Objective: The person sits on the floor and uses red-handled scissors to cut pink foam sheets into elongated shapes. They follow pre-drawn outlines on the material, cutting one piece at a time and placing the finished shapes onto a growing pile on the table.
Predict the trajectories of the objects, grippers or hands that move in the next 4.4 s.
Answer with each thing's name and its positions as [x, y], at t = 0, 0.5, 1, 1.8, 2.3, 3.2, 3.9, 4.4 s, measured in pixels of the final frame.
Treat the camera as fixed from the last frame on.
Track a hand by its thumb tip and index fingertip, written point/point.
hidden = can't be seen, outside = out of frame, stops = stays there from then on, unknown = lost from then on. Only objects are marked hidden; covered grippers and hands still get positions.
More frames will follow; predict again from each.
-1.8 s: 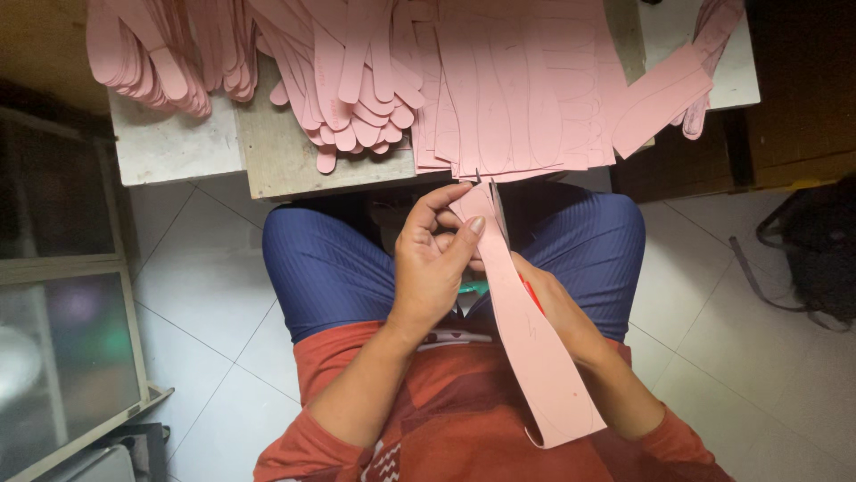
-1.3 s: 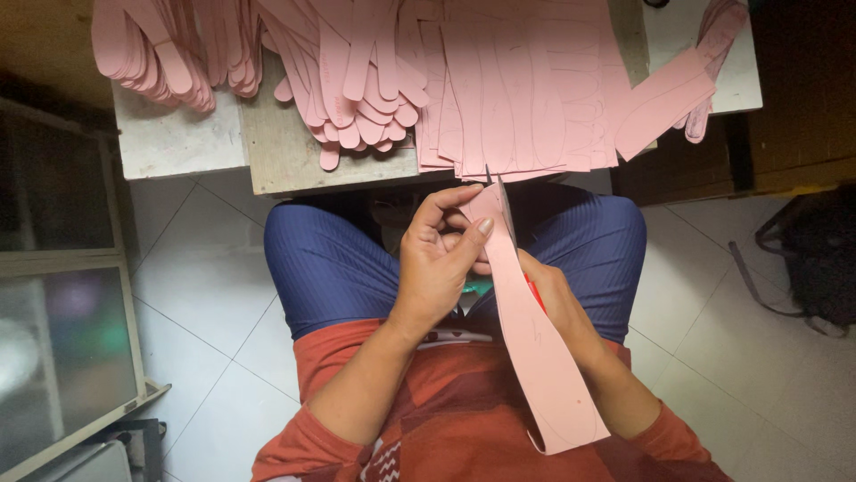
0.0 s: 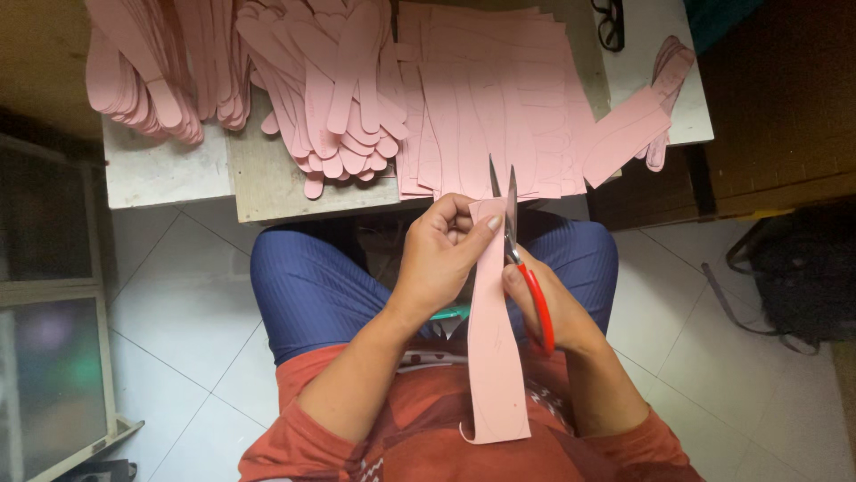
red-handled scissors: [515, 257] [517, 260] [513, 261] [515, 274] [519, 295] [518, 275] [508, 284] [503, 281]
elongated pink foam strip: [492, 321] [487, 326] [441, 326] [425, 329] [391, 344] [372, 270] [359, 233] [358, 195]
left hand: [494, 220]/[488, 218] [499, 222]/[495, 217] [491, 230]/[491, 228] [490, 246]/[491, 234] [476, 270]/[475, 264] [486, 242]/[491, 214] [470, 240]/[471, 215] [483, 244]/[458, 202]
right hand: [506, 268]/[487, 246] [515, 276]/[481, 242] [517, 282]/[479, 266] [523, 294]/[491, 288] [511, 318]/[523, 319] [519, 292]/[479, 273] [517, 301]/[495, 316] [505, 305]/[470, 280]

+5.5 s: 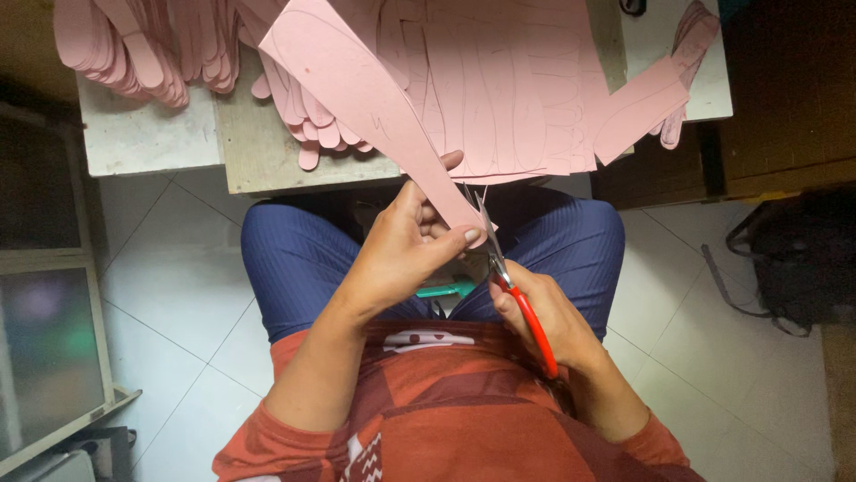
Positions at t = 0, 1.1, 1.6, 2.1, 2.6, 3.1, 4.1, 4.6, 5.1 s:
red-handled scissors: [502, 274] [502, 276] [502, 268] [488, 274] [489, 278] [484, 278] [483, 284] [473, 277] [485, 283]
elongated pink foam strip: [384, 118] [426, 123] [411, 126] [421, 154] [424, 168] [422, 169] [429, 214] [429, 222] [444, 241]
left hand: [469, 232]/[454, 156] [472, 228]/[441, 157] [466, 223]/[426, 152] [447, 214]/[431, 181] [453, 231]/[432, 183] [450, 232]/[428, 183] [442, 230]/[428, 199] [427, 213]/[420, 194] [447, 228]/[441, 209]
right hand: [493, 295]/[500, 297] [487, 286]/[483, 279] [493, 275]/[499, 292] [476, 293]/[463, 277] [473, 294]/[452, 268] [471, 290]/[461, 281] [482, 314]/[477, 297] [469, 302]/[470, 300] [475, 299]/[473, 298]

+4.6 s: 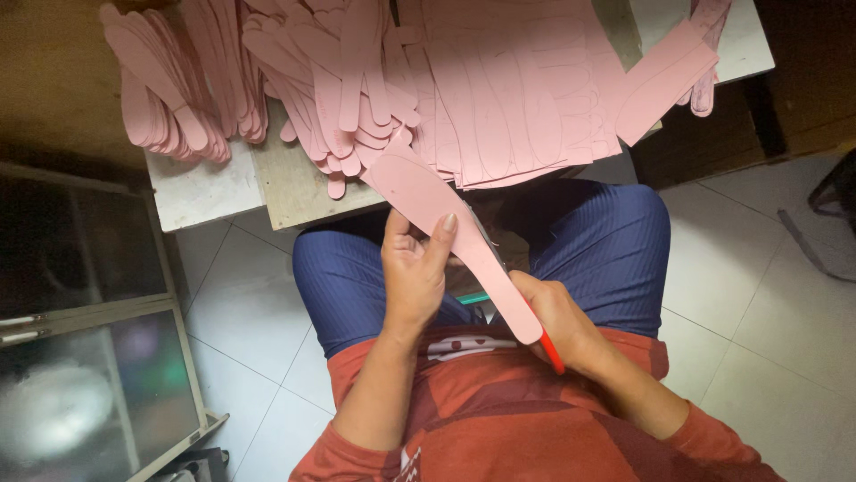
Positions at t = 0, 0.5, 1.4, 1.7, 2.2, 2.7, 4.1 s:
red-handled scissors: [510, 278] [520, 283] [514, 283] [518, 286] [517, 281] [507, 275] [529, 263]
elongated pink foam strip: [455, 230] [472, 247] [475, 272] [481, 279] [483, 275] [462, 276] [485, 301]
left hand: [451, 222]/[443, 204] [473, 234]/[466, 216] [460, 240]/[442, 198] [466, 245]/[450, 203] [466, 242]/[450, 202] [439, 230]/[430, 203] [485, 244]/[483, 210]
right hand: [508, 304]/[509, 302] [512, 300]/[511, 300] [509, 297]/[502, 296] [510, 303]/[502, 295] [509, 296]/[494, 292] [501, 293]/[514, 305] [521, 280]/[502, 270]

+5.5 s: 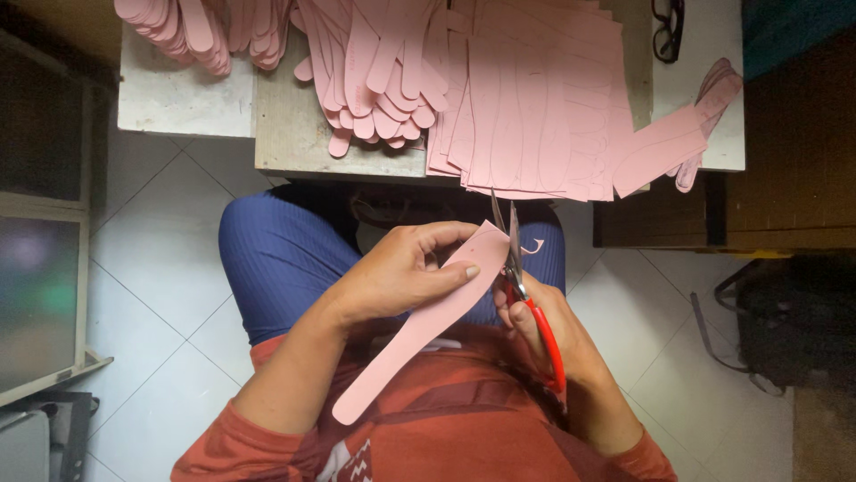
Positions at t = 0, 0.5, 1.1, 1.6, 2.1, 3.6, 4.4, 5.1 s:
red-handled scissors: [519, 288] [538, 274] [549, 234] [485, 263] [490, 267] [494, 289] stops
elongated pink foam strip: [431, 316] [410, 321] [412, 200] [365, 205] [370, 210] [367, 178] [393, 177] [394, 162]
left hand: [471, 271]/[491, 237] [459, 289]/[475, 262] [476, 242]/[489, 230] [438, 218]/[460, 210] [442, 222]/[462, 212] [433, 225]/[450, 222] [459, 241]/[459, 228] [452, 239]/[453, 225]
right hand: [518, 304]/[500, 305] [530, 288]/[518, 305] [513, 251]/[496, 256] [480, 295]/[460, 269] [488, 297]/[462, 280] [486, 310]/[493, 316] [495, 311]/[481, 308] [485, 306]/[495, 323]

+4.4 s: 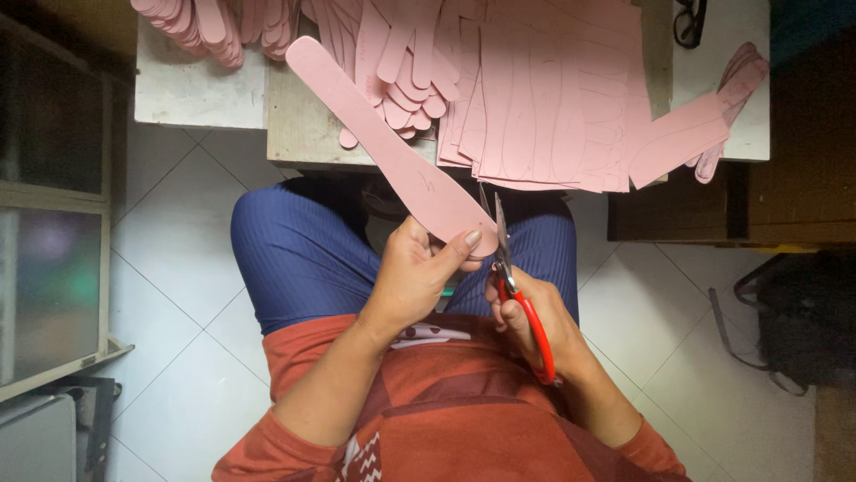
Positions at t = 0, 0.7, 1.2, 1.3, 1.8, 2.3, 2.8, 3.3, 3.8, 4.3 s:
red-handled scissors: [508, 283] [506, 282] [500, 267] [500, 263] [482, 265] [500, 247] [488, 247] [488, 245] [493, 247] [506, 247]
elongated pink foam strip: [405, 167] [406, 152] [407, 155] [409, 157] outside outside stops
small pink sheet with outlines: [534, 100] [534, 100] [534, 100] [534, 100] [534, 100] [534, 100] [540, 122] [503, 96] [512, 94] [495, 48]
stack of large pink sheets: [550, 91] [550, 91] [550, 91] [550, 91] [550, 91] [550, 91] [550, 91] [550, 91] [562, 90] [554, 51]
left hand: [472, 232]/[473, 220] [465, 231]/[466, 217] [459, 230]/[458, 212] [459, 231]/[458, 213] [390, 72]/[340, 17] [498, 161]/[465, 115] [497, 147]/[480, 131] [474, 146]/[446, 113] [486, 137]/[465, 123] [454, 104]/[437, 80]
right hand: [509, 304]/[494, 301] [499, 299]/[508, 316] [495, 279]/[502, 305] [495, 273]/[498, 303] [479, 275]/[478, 303] [498, 247]/[482, 279] [485, 246]/[471, 278] [483, 246]/[470, 277] [484, 245]/[473, 275] [497, 244]/[482, 266]

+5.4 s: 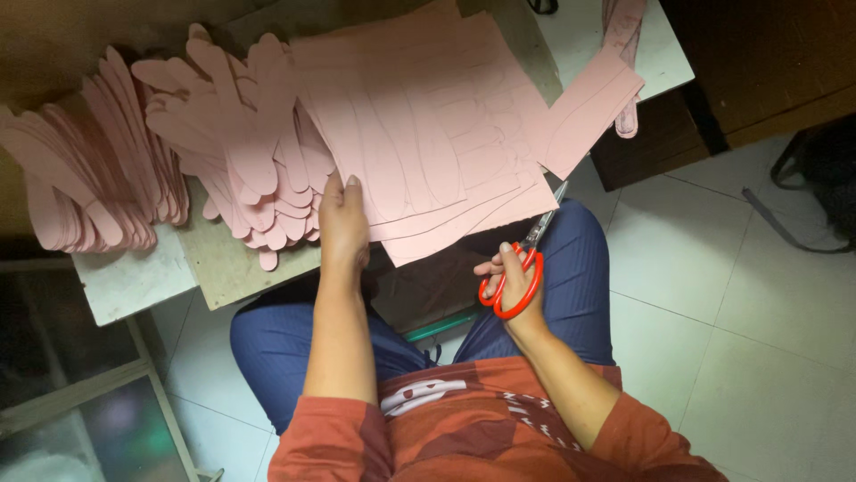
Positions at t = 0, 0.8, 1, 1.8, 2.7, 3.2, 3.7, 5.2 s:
red-handled scissors: [527, 249] [550, 245] [503, 281] [457, 315] [477, 309] [485, 313] [488, 308] [482, 316]
small pink sheet with outlines: [391, 139] [397, 88] [333, 101] [353, 160] [362, 167] [384, 164] [383, 173] [402, 192]
stack of large pink sheets: [421, 134] [413, 156] stops
left hand: [351, 178]/[353, 164] [367, 155]/[359, 149] [354, 175]/[324, 152] [386, 261]/[366, 222] [386, 256]/[354, 218] [408, 268]/[381, 228] [403, 268]/[375, 225] [404, 277]/[386, 236]
right hand: [504, 241]/[494, 256] [518, 244]/[511, 255] [484, 303]/[496, 294] [454, 366]/[438, 318] [471, 328]/[478, 343] [480, 331]/[477, 342] [484, 328]/[496, 352] [489, 327]/[486, 357]

